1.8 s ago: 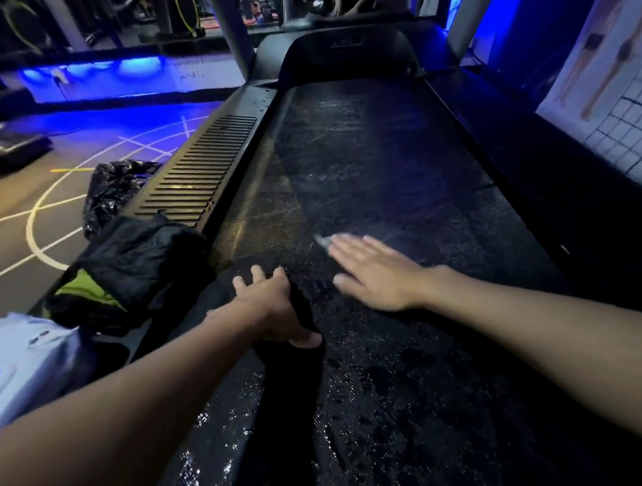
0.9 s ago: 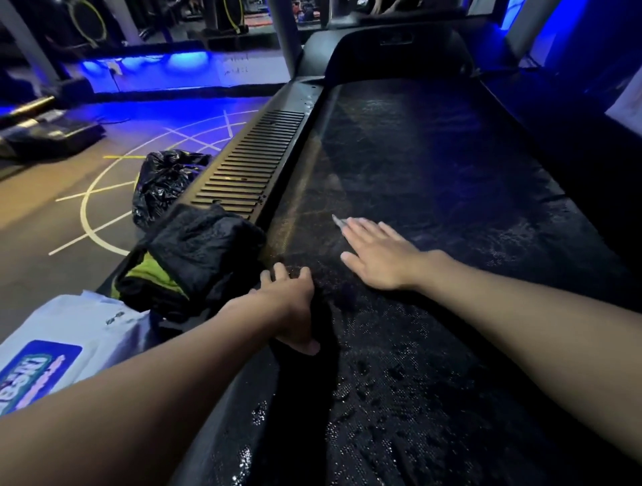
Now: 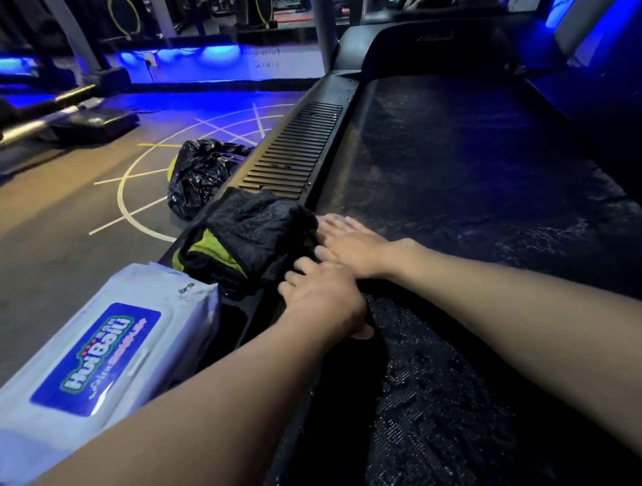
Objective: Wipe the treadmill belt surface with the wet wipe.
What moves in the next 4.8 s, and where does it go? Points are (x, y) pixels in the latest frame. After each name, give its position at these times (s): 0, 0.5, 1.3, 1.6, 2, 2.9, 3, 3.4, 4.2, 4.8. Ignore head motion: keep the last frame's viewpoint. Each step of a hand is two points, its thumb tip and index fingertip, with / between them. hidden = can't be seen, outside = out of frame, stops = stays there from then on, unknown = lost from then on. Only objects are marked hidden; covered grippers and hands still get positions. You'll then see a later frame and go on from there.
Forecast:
white wet wipe: (329, 216) (327, 229) (351, 249) (360, 247) (379, 245) (433, 266) (434, 253) (465, 256) (503, 259) (557, 273)
left hand: (367, 338)/(315, 264) (372, 332)/(309, 259) (370, 323)/(307, 253) (369, 327)/(309, 261) (366, 330)/(316, 270) (406, 338)/(351, 257) (403, 343)/(349, 253) (392, 340)/(342, 263) (484, 355)/(417, 278) (472, 355)/(453, 298)
right hand: (318, 251)/(313, 233) (323, 265)/(313, 233) (337, 289)/(314, 245) (343, 282)/(325, 248) (357, 279)/(346, 246) (403, 309)/(384, 268) (417, 287)/(398, 253) (434, 297)/(417, 255) (481, 287)/(466, 251) (513, 306)/(496, 262)

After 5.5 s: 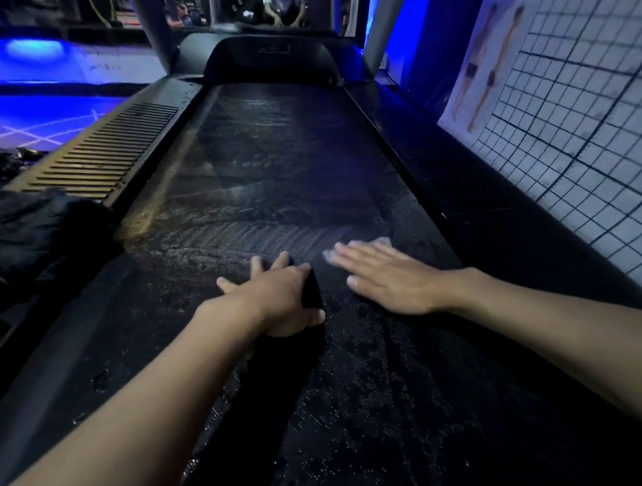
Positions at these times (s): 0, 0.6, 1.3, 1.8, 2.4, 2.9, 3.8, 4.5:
white wet wipe: (361, 246) (405, 230) (408, 282) (381, 269) (344, 282) (319, 269) (273, 267) (198, 280)
left hand: (326, 315)/(313, 260) (322, 319)/(334, 274) (334, 348)/(332, 295) (332, 361)/(300, 294) (286, 352)/(250, 303) (251, 361)/(208, 305) (169, 383)/(140, 330) (149, 404)/(114, 325)
right hand: (350, 277)/(333, 245) (398, 251)/(398, 225) (373, 319)/(363, 274) (358, 302)/(351, 262) (299, 325)/(289, 281) (285, 299)/(278, 263) (218, 307)/(215, 266) (164, 318)/(156, 282)

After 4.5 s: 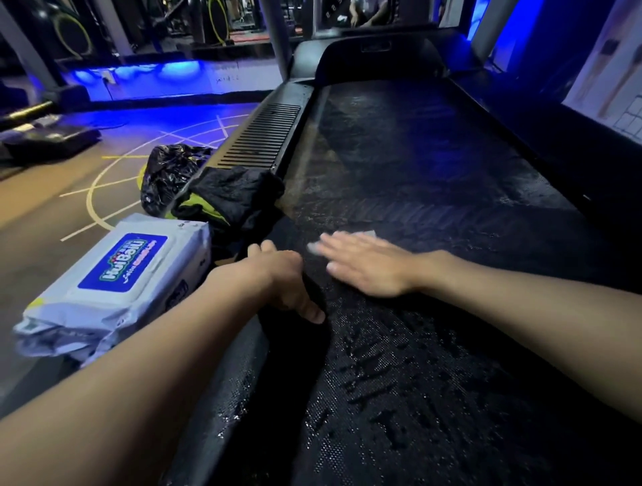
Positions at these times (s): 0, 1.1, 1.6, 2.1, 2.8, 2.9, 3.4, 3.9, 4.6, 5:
white wet wipe: (351, 238) (290, 241) (301, 249) (315, 257) (359, 270) (356, 255) (390, 273) (431, 284) (475, 261) (503, 273)
left hand: (327, 321)/(290, 266) (271, 335)/(274, 321) unknown
right hand: (328, 264)/(316, 238) (265, 266)/(254, 247) unknown

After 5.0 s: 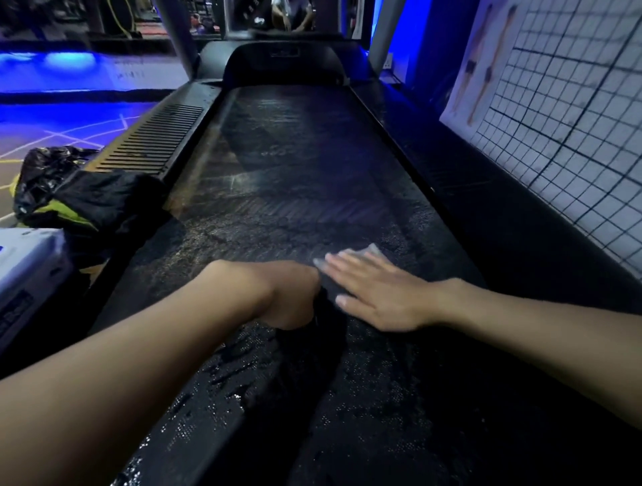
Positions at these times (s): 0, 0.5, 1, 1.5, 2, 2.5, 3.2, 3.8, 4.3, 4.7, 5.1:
white wet wipe: (355, 255) (384, 240) (426, 244) (449, 269) (430, 266) (392, 269) (357, 285) (315, 298) (303, 277) (269, 298) (263, 278)
left hand: (312, 301)/(320, 302) (352, 301)/(370, 292) (362, 307)/(367, 308) (385, 342)/(390, 318) (403, 378)/(396, 344) (381, 389)/(385, 355) (347, 420)/(349, 380) (309, 421)/(326, 385) (272, 416)/(283, 377) (224, 412)/(240, 370) (210, 415)/(218, 359)
right hand: (339, 297)/(323, 258) (370, 269)/(358, 237) (413, 271)/(407, 239) (421, 298)/(419, 259) (405, 302)/(395, 259) (386, 297)/(368, 263) (338, 329)/(313, 289) (305, 343)/(275, 307) (284, 319)/(261, 282) (261, 341)/(229, 310) (247, 316)/(226, 280)

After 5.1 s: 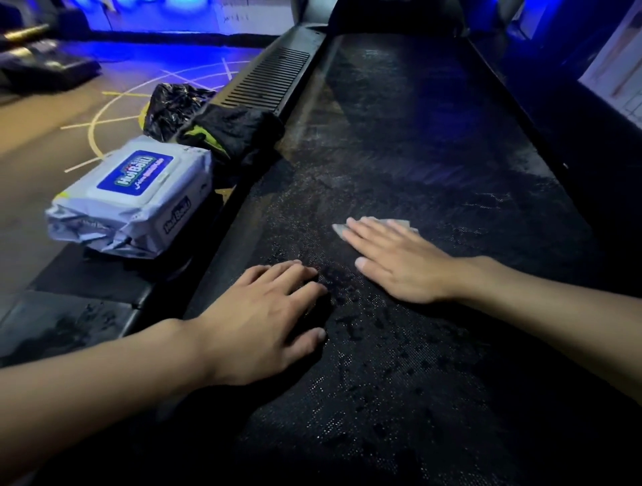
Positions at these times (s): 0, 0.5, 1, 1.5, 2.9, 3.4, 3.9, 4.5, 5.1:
white wet wipe: (375, 225) (355, 220) (319, 229) (297, 227) (296, 240) (316, 233) (329, 244) (358, 244) (394, 248)
left hand: (326, 331)/(328, 289) (311, 332)/(309, 281) (267, 311)/(264, 282) (261, 308)/(252, 289) (256, 298)/(250, 290) (267, 287)/(258, 293) (277, 285)/(274, 276) (292, 291)/(292, 275) (340, 279)/(348, 265)
right hand: (355, 258)/(337, 222) (337, 250)/(317, 217) (304, 266)/(280, 232) (269, 268)/(251, 232) (268, 297)/(255, 251) (299, 285)/(285, 236) (320, 294)/(300, 249) (346, 295)/(329, 246) (380, 302)/(363, 250)

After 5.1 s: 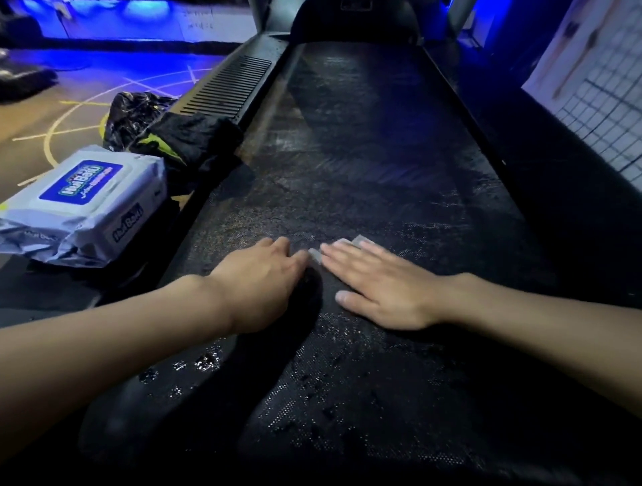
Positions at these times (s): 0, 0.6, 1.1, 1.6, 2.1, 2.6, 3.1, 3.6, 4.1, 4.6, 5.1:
white wet wipe: (343, 245) (391, 250) (424, 258) (445, 278) (473, 275) (519, 259) (528, 291) (525, 333) (477, 332) (447, 303) (415, 286)
left hand: (295, 277)/(303, 263) (344, 275)/(342, 264) (364, 283)/(364, 276) (373, 286)/(381, 275) (404, 298)/(404, 293) (427, 317)/(432, 293) (464, 367)/(438, 334) (439, 391)/(418, 366) (421, 385)/(413, 358) (383, 372)/(376, 342) (332, 370)/(337, 340)
right hand: (331, 296)/(316, 248) (379, 306)/(361, 256) (416, 304)/(393, 258) (428, 331)/(406, 278) (449, 322)/(435, 270) (486, 286)/(489, 245) (504, 326)/(497, 276) (495, 385)/(472, 316) (447, 394)/(427, 325) (408, 358)/(396, 293) (379, 340)/(368, 279)

